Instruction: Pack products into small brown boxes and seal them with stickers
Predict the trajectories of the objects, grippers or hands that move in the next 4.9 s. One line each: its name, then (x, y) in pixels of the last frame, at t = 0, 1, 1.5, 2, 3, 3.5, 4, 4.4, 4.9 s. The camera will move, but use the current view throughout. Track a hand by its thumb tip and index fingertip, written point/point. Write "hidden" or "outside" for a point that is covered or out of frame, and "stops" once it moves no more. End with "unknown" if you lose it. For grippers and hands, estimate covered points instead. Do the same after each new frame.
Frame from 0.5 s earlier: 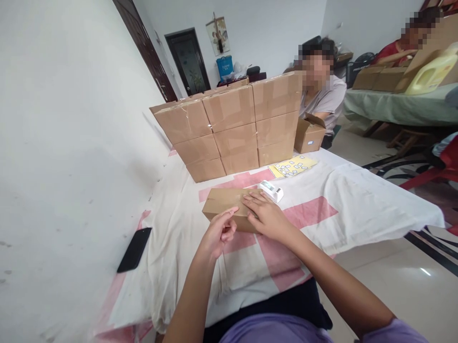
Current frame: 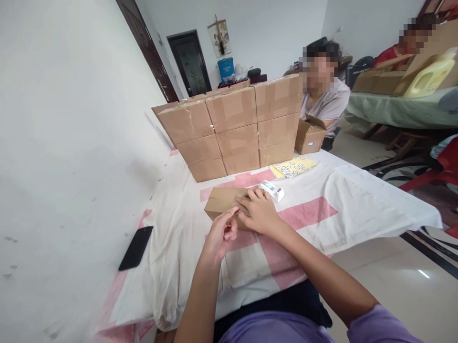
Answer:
small brown cardboard box: (230, 207) (233, 204) (229, 219) (225, 230) (238, 201) stops
right hand: (239, 211)/(236, 199) (303, 167)/(300, 166) (295, 163)/(290, 161) (296, 159)/(293, 160) (269, 210)/(269, 209) (267, 213)/(269, 212) stops

